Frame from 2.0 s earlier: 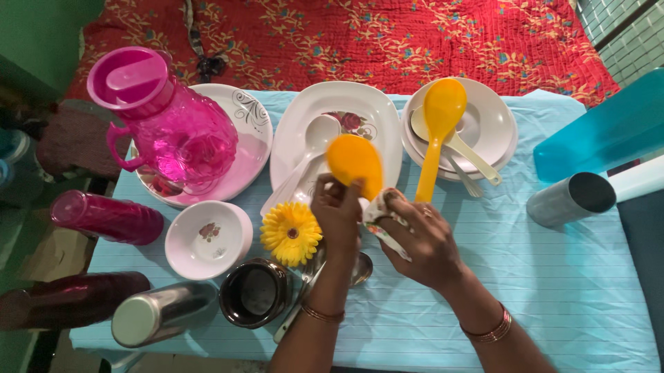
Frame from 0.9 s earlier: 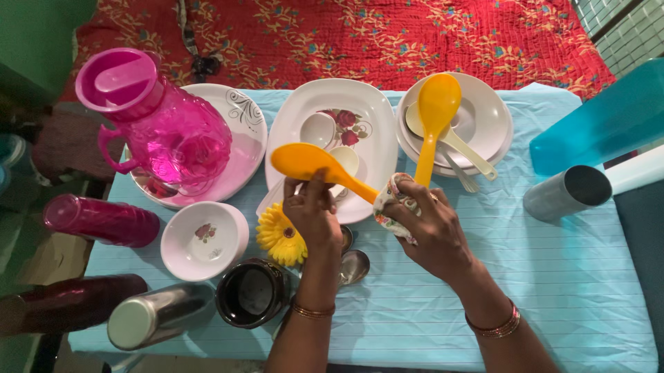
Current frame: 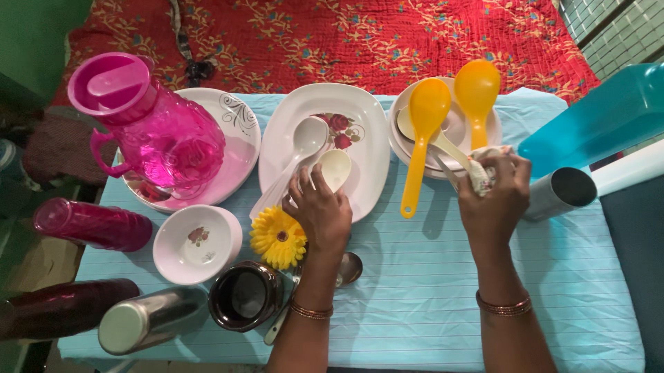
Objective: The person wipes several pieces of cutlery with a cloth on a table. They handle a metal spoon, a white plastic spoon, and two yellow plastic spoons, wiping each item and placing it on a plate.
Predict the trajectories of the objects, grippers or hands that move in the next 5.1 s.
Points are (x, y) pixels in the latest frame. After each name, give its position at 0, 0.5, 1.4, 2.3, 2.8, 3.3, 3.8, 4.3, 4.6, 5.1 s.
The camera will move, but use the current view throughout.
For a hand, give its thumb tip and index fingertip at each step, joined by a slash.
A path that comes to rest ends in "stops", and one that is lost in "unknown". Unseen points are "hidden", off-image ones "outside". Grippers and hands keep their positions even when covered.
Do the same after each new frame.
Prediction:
yellow plastic serving spoon: (477, 112) (459, 125) stops
cream plastic serving spoon: (331, 178) (336, 170) (405, 205) (418, 178) (379, 185) (360, 195) (331, 192) (365, 198) (393, 225) (396, 213)
white floral cloth: (485, 169) (492, 175) (448, 182) (421, 193) (383, 212) (370, 223) (368, 252) (378, 229) (410, 212) (431, 187)
left hand: (339, 193)/(318, 166) (342, 188)/(324, 161) (402, 228)/(404, 187) (399, 213)/(400, 185) (360, 188)/(371, 165) (331, 175)/(369, 160) (288, 171)/(313, 147) (338, 185)/(360, 156) (374, 196)/(412, 183) (391, 196)/(409, 170)
right hand: (468, 174)/(483, 161) (479, 162)/(491, 159) (441, 186)/(441, 176) (410, 197)/(418, 187) (374, 225)/(372, 213) (368, 240)/(359, 230) (375, 267)/(366, 265) (379, 237)/(370, 229) (399, 214)/(398, 209) (424, 192)/(425, 180)

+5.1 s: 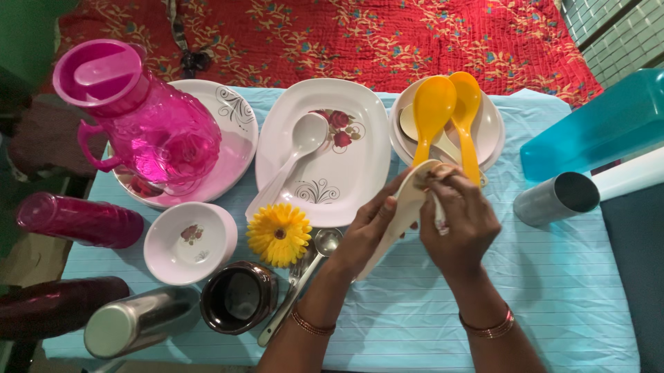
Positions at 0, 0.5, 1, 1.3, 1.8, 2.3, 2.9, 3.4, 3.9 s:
cream plastic serving spoon: (400, 216) (352, 191) (364, 186) (397, 188) (403, 203) (416, 212) (379, 186) (351, 183) (409, 211)
white floral cloth: (436, 189) (367, 255) (411, 204) (376, 206) (446, 188) (451, 183) (380, 210) (346, 251) (438, 187)
left hand: (394, 197)/(412, 171) (322, 172)/(355, 157) (373, 192)/(352, 152) (395, 211)/(381, 176) (409, 226)/(401, 174) (416, 236)/(418, 213) (363, 189)/(374, 174) (332, 175)/(344, 157) (407, 220)/(417, 209)
right hand: (428, 194)/(429, 181) (367, 264)/(358, 257) (405, 224)/(403, 206) (391, 222)/(375, 203) (437, 195)/(435, 175) (448, 194)/(442, 171) (383, 223)/(374, 213) (358, 266)/(340, 256) (434, 199)/(427, 180)

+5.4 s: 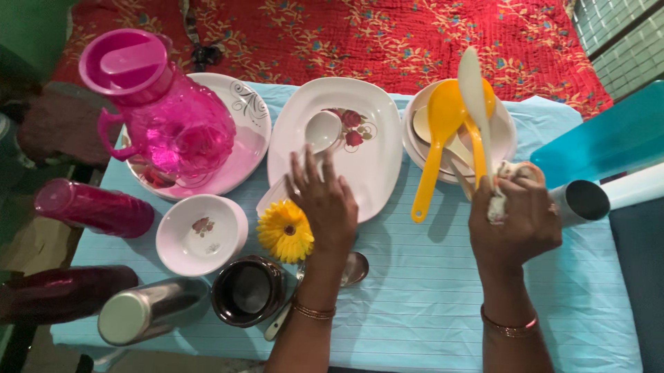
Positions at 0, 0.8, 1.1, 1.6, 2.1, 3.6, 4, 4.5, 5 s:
cream plastic serving spoon: (480, 116) (442, 141) (436, 143) stops
pinkish-white plastic serving spoon: (314, 144) (314, 144) (313, 154) (315, 154) (395, 155) (441, 180) (456, 190) (446, 203) (443, 182)
white floral cloth: (504, 186) (450, 187) (445, 188) (442, 192) (462, 179) (440, 206) (479, 200) (463, 187) (440, 196)
left hand: (340, 179)/(326, 151) (306, 191)/(291, 169) (301, 187)/(296, 176) (297, 179)/(293, 164) (376, 191)/(375, 174) (407, 217)/(411, 203) (410, 227)/(418, 214) (410, 227)/(417, 217) (405, 214)/(412, 202)
right hand: (485, 179)/(495, 187) (423, 197)/(444, 190) (417, 201)/(442, 192) (408, 205)/(441, 195) (445, 194)/(455, 177) (429, 198)/(433, 190) (469, 186)/(476, 182) (449, 189)/(455, 180) (426, 195)/(432, 184)

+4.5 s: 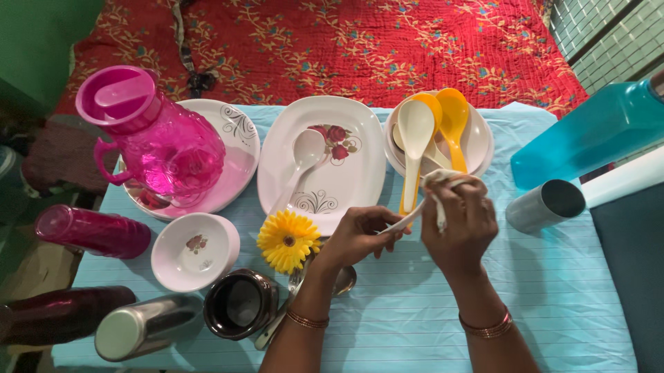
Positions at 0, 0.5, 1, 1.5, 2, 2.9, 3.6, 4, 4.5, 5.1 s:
pinkish-white plastic serving spoon: (420, 207) (415, 190) (425, 190) (424, 196) (425, 197) (422, 193) (411, 183) (427, 201) (435, 185) (423, 200)
white floral cloth: (442, 192) (422, 202) (451, 204) (427, 200) (455, 203) (464, 199) (431, 190) (475, 190) (408, 196) (471, 195)
left hand: (398, 234)/(405, 223) (393, 222)/(398, 210) (396, 228)/(402, 214) (396, 229)/(402, 218) (396, 230)/(404, 218) (394, 228)/(401, 215) (395, 209)/(388, 192) (404, 218)/(398, 207) (396, 218)/(394, 203) (404, 218)/(398, 207)
right hand: (430, 195)/(434, 186) (409, 201)/(413, 191) (440, 189)/(446, 187) (415, 199)/(420, 193) (444, 187)/(453, 186) (452, 180)/(460, 178) (418, 197)/(422, 185) (470, 176)/(478, 160) (402, 205)/(399, 190) (466, 181)/(479, 173)

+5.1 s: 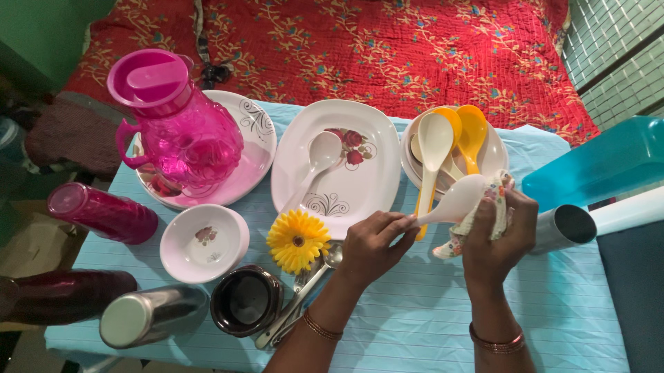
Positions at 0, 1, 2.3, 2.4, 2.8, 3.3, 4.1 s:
pinkish-white plastic serving spoon: (438, 213) (456, 225) (438, 189) (432, 187) (361, 179) (338, 171) (365, 181)
white floral cloth: (488, 212) (498, 205) (439, 213) (436, 213) (376, 235) (369, 275) (379, 237)
left hand: (417, 229)/(413, 218) (436, 248)/(442, 246) (411, 222)/(428, 232) (402, 218)/(425, 221) (353, 192)/(383, 187) (332, 186)/(358, 176) (357, 195)/(389, 189)
right hand: (484, 198)/(497, 192) (476, 204)/(485, 198) (422, 215)/(432, 206) (419, 216)/(429, 209) (363, 253)/(367, 240) (354, 279)/(350, 267) (370, 248)/(371, 233)

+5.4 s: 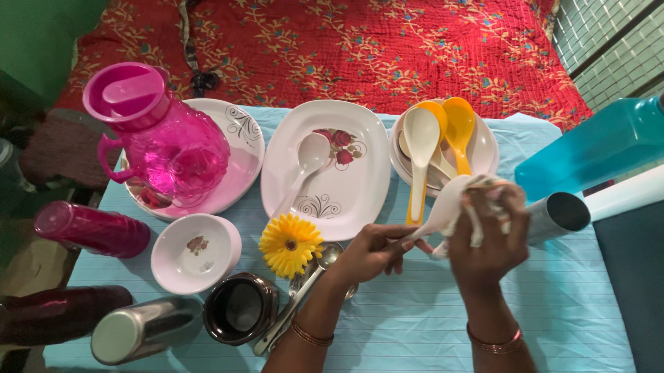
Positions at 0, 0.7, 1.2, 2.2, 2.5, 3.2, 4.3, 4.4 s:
pinkish-white plastic serving spoon: (433, 223) (452, 198) (440, 223) (431, 215) (424, 195) (439, 227) (430, 219) (424, 210)
white floral cloth: (481, 205) (430, 204) (485, 184) (484, 190) (440, 205) (483, 201) (472, 204) (460, 203)
left hand: (412, 243)/(427, 227) (401, 237)/(412, 217) (405, 235)/(414, 220) (407, 234)/(409, 219) (399, 225)/(397, 212) (417, 244)/(416, 229) (404, 237)/(412, 221) (401, 230)/(407, 215)
right hand: (468, 203)/(470, 194) (425, 214)/(417, 198) (460, 196)/(481, 176) (475, 191)/(489, 175) (423, 223)/(429, 203) (480, 197)/(486, 182) (467, 195)/(478, 176) (451, 203)/(470, 179)

